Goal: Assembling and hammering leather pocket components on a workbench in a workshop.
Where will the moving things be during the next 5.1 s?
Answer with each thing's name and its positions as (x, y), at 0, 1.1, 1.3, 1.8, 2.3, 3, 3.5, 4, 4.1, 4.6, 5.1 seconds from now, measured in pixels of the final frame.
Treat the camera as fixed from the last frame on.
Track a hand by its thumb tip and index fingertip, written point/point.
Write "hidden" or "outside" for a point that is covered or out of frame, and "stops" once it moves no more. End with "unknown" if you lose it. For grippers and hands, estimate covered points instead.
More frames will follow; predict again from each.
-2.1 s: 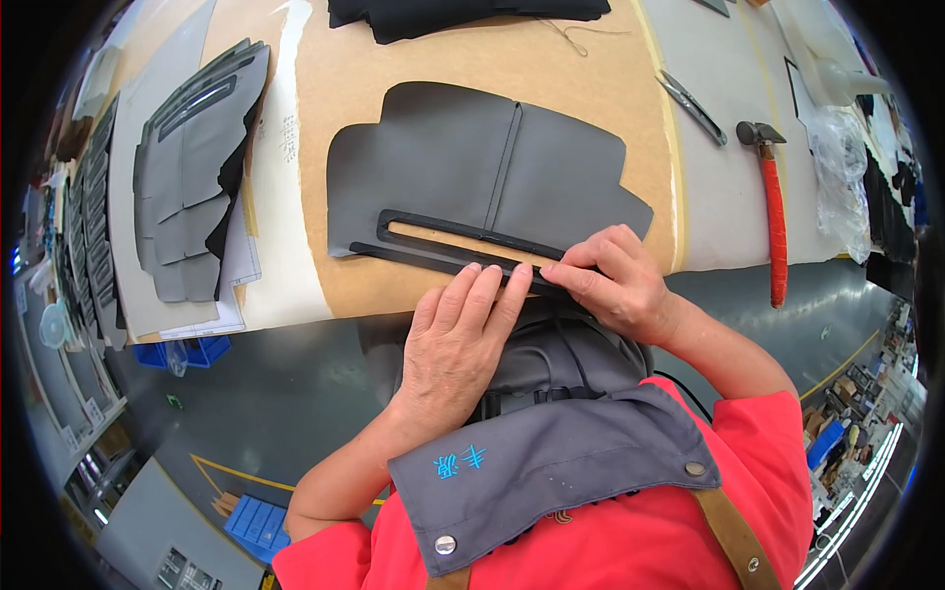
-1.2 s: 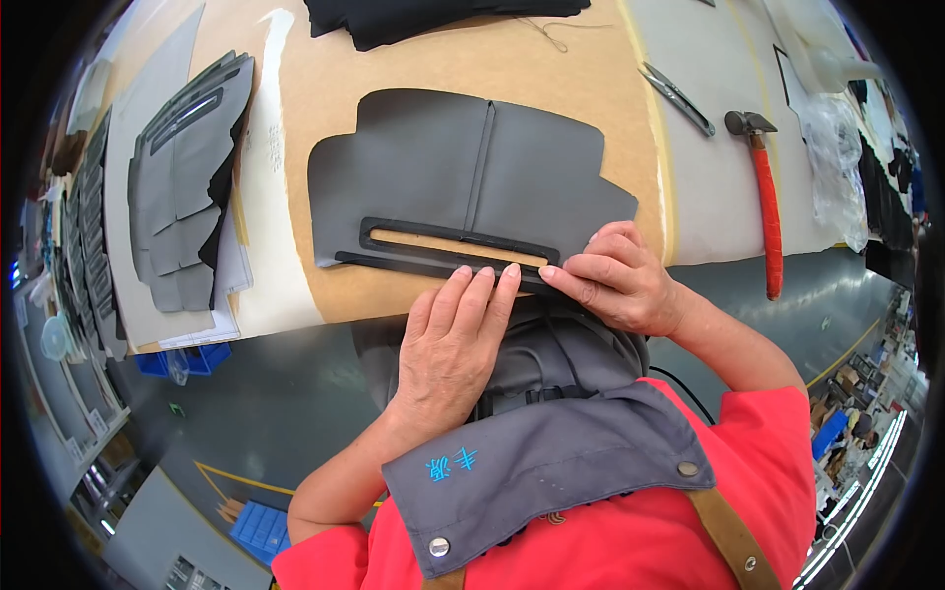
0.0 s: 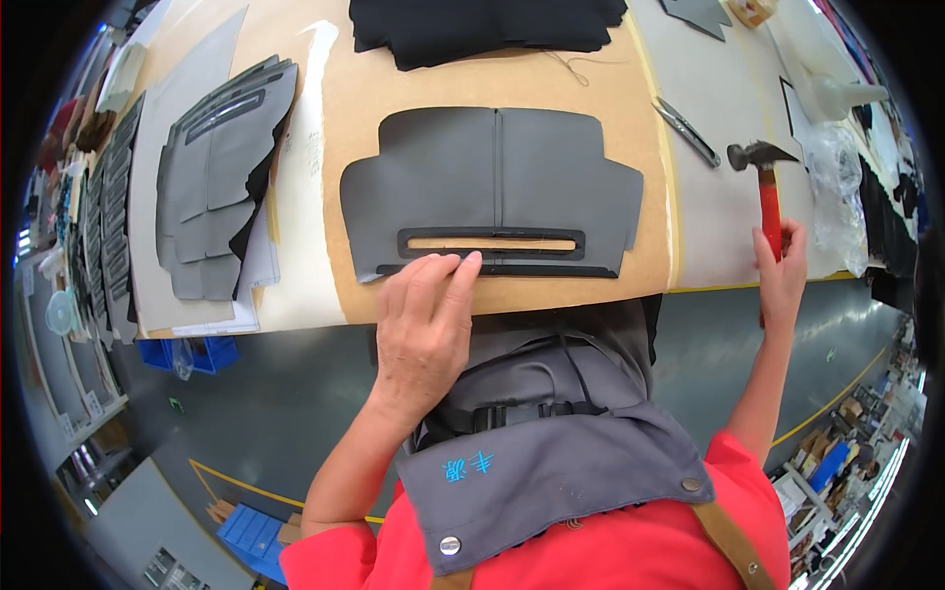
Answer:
gray leather panel with slot and black reverse: (495, 189) (502, 185) (507, 183) (512, 178) (503, 192) (491, 189) (493, 186) (501, 186) (504, 186) stops
red-handled hammer: (769, 214) (614, 257) (588, 269) (604, 262) (622, 285) (769, 201) (775, 196) (775, 196) (775, 196) (774, 187) (685, 219)
left hand: (462, 293)/(475, 256) (465, 287)/(468, 262) (468, 288)/(474, 263) (462, 289)/(468, 276) (453, 291)/(462, 278) (527, 284)/(556, 255) (486, 297)/(508, 271) (475, 282)/(496, 255) (477, 283)/(499, 254) (476, 287)/(509, 254) (466, 285)/(485, 256)
right hand: (758, 226)/(770, 221) (618, 281)/(584, 242) (609, 285)/(570, 246) (576, 271)/(527, 228) (631, 291)/(605, 247) (759, 193)/(769, 172) (661, 216)/(664, 195) (550, 248)/(553, 244) (564, 247)/(565, 243) (774, 180)/(800, 166) (677, 251)/(681, 187)

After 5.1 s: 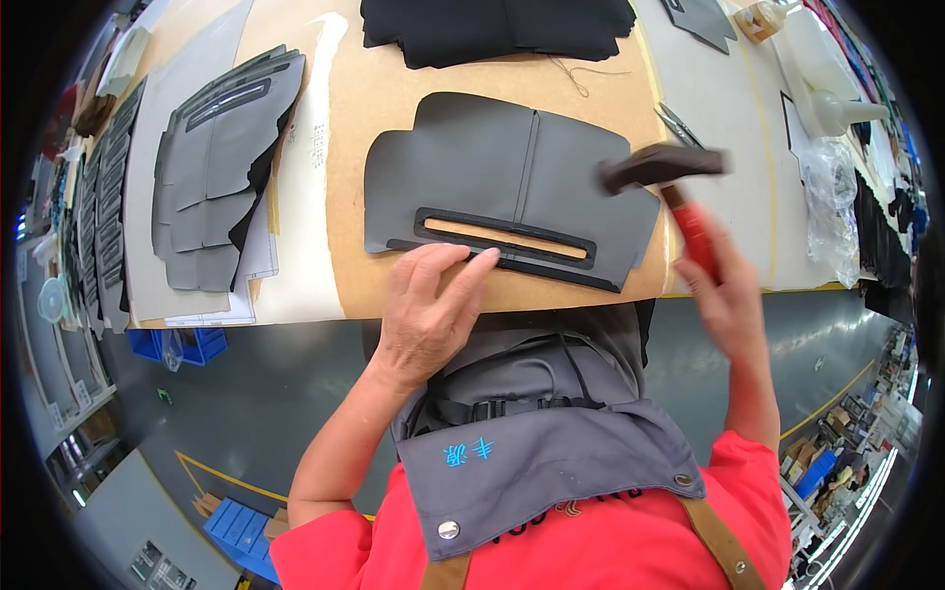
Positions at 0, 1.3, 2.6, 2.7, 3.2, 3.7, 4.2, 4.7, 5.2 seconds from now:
gray leather panel with slot and black reverse: (517, 187) (526, 182) outside stops
red-handled hammer: (691, 229) (766, 199) stops
gray leather panel with slot and black reverse: (227, 131) (227, 131) (227, 131) (227, 131) (228, 134) (194, 138) (442, 194) (497, 235) (503, 233)
left hand: (472, 282)/(494, 254) (498, 278)/(516, 242) (634, 449)/(709, 480) outside (237, 222)/(240, 200) (262, 225)/(266, 209) (275, 231)/(269, 202) (480, 256)/(471, 204) (448, 234)/(437, 183)
right hand: (679, 258)/(687, 198) (767, 202)/(782, 172) (368, 37)/(365, 26) (333, 71)/(331, 64) (312, 101)/(322, 92) (245, 96)/(235, 90) (564, 275)/(546, 250) (545, 190)/(558, 153) (465, 170)/(474, 156)

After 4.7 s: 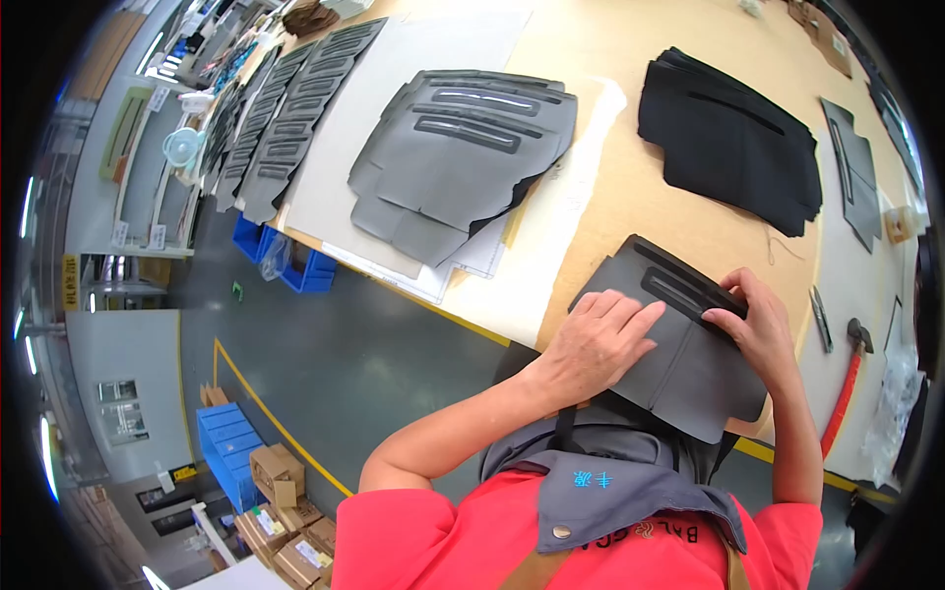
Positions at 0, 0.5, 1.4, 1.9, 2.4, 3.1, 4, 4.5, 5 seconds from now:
gray leather panel with slot and black reverse: (676, 339) (677, 339) (666, 339) (670, 340) (657, 339) (658, 345) (665, 354) (673, 362) (683, 376)
left hand: (638, 344)/(654, 302) (622, 316)/(634, 273) (622, 320)/(631, 268) (633, 296)/(641, 250) (632, 299)/(643, 261) (654, 315)/(663, 276) (657, 336)/(675, 293) (662, 345)/(685, 305) (674, 351)/(692, 311)
right hand: (705, 313)/(724, 287) (659, 272)/(666, 263) (645, 284)/(632, 246) (672, 283)/(661, 266) (677, 293)/(666, 268) (694, 306)/(688, 283) (698, 331)/(692, 298) (707, 347)/(697, 318) (714, 344)/(710, 327)

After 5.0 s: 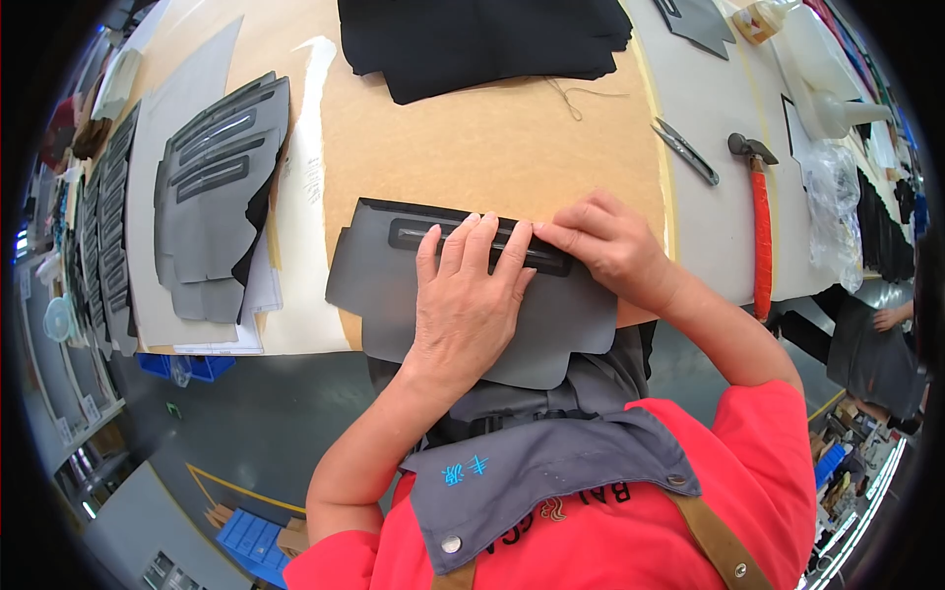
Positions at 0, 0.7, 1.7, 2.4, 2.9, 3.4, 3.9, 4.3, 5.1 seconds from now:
gray leather panel with slot and black reverse: (524, 305) (449, 300) (514, 251) (521, 273) (524, 268) (523, 274) (541, 247) (523, 234) (500, 262)
metal thread snips: (687, 152) (687, 152) (684, 142) (542, 187) (535, 230) (523, 248) (699, 163) (700, 171) (700, 171)
left hand: (517, 273)/(515, 222) (552, 284)/(555, 234) (440, 225)/(431, 216) (460, 230)/(468, 241) (452, 226)/(456, 228) (456, 236)/(460, 238) (465, 226)/(470, 228) (458, 218)/(460, 214) (468, 204)/(463, 205)
right hand: (563, 243)/(546, 228) (600, 254)/(571, 238) (682, 160)/(694, 147) (531, 203)/(531, 216) (545, 248)/(546, 211) (534, 264)/(533, 233) (690, 178)/(699, 154) (597, 185)/(593, 142) (610, 208)/(603, 191)

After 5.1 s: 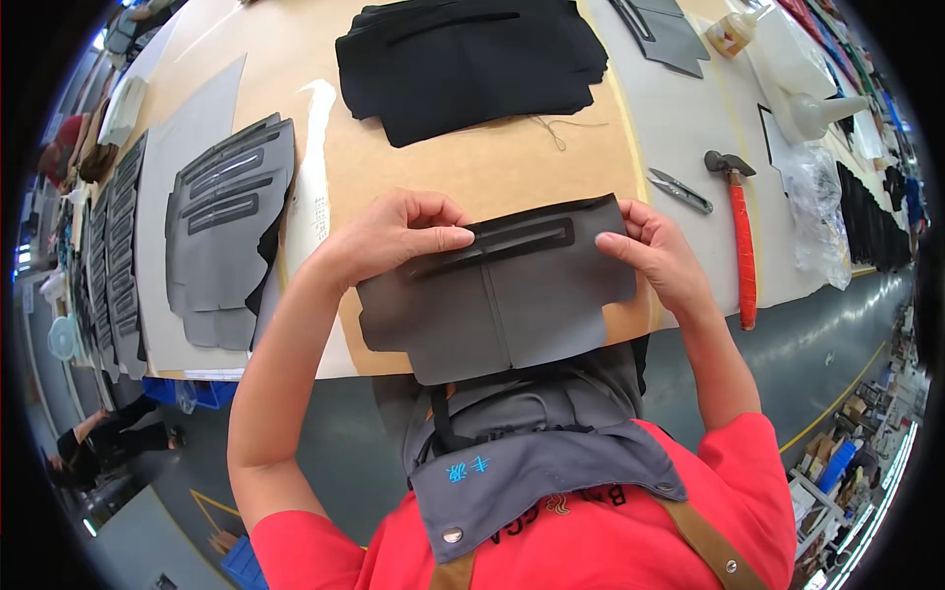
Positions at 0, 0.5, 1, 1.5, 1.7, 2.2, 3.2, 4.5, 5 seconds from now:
gray leather panel with slot and black reverse: (498, 291) (513, 301) (520, 330) (510, 363) (507, 292) (518, 299) (512, 302) (508, 310) (516, 310)
metal thread snips: (682, 192) (682, 192) (682, 192) (682, 192) (682, 192) (682, 192) (682, 192) (673, 193) (493, 263)
left hand: (466, 239)/(461, 238) (423, 287)/(414, 260) (395, 315)/(419, 267) (359, 299)/(410, 264) (398, 259)/(400, 237) (403, 280)/(403, 264) (423, 281)/(420, 281) (407, 293)/(405, 296) (425, 286)/(421, 292)
right hand: (599, 235)/(591, 219) (587, 236)/(581, 213) (649, 264)/(610, 247) (621, 257)/(600, 246) (592, 218)/(588, 205) (586, 241)/(596, 239) (589, 241)/(602, 247) (675, 197)/(688, 178) (524, 272)/(503, 233)

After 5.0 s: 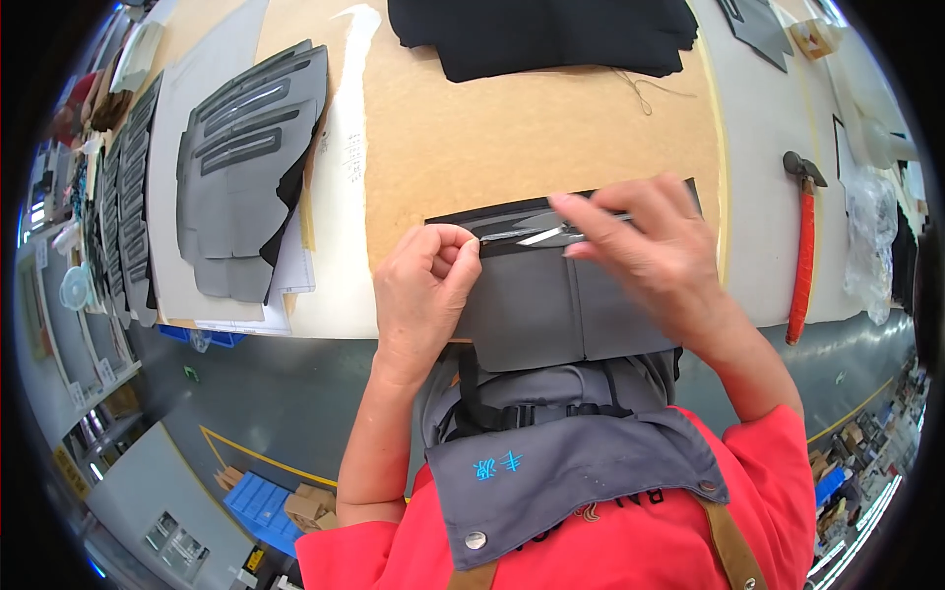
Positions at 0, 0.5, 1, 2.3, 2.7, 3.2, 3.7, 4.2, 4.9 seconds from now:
metal thread snips: (558, 229) (515, 236) (545, 209) (773, 190) stops
left hand: (469, 241)/(464, 246) (475, 247)/(471, 251) (476, 248)/(472, 252) (468, 249)/(453, 243) (473, 247)/(459, 239) (487, 218)/(477, 209) (486, 217)/(481, 208) (482, 257)/(495, 233) (471, 264)/(499, 230)
right hand: (588, 242)/(575, 195) (549, 247)/(525, 215) (575, 216)/(562, 188) (659, 218)/(664, 203) (660, 219)/(666, 204) (545, 230)/(551, 217) (545, 231)/(554, 221) (536, 237)/(533, 223) (557, 259)/(513, 231)

